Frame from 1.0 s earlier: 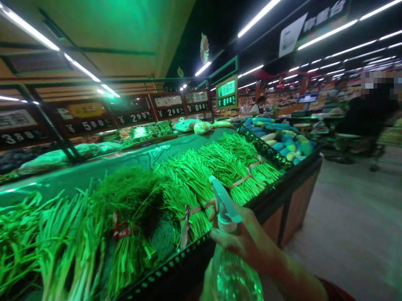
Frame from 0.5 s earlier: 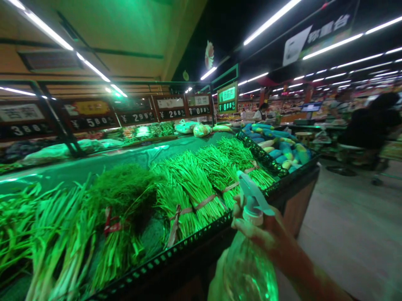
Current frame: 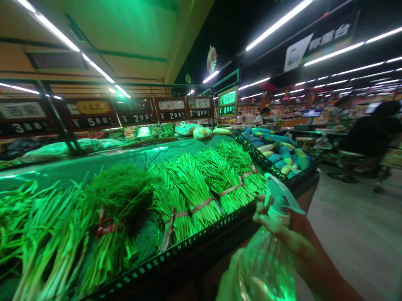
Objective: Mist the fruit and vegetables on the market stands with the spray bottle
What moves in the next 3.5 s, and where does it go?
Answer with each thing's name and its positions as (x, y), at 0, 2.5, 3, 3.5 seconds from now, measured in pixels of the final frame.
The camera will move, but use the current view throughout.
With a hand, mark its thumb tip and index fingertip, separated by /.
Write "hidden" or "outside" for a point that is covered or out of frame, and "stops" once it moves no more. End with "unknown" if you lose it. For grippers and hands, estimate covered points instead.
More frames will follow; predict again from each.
clear plastic spray bottle: (270, 251) (99, 291) (99, 289) (147, 274)
right hand: (260, 216)/(258, 203) (80, 257)/(90, 235) (89, 253)/(100, 227) (129, 235)/(137, 219)

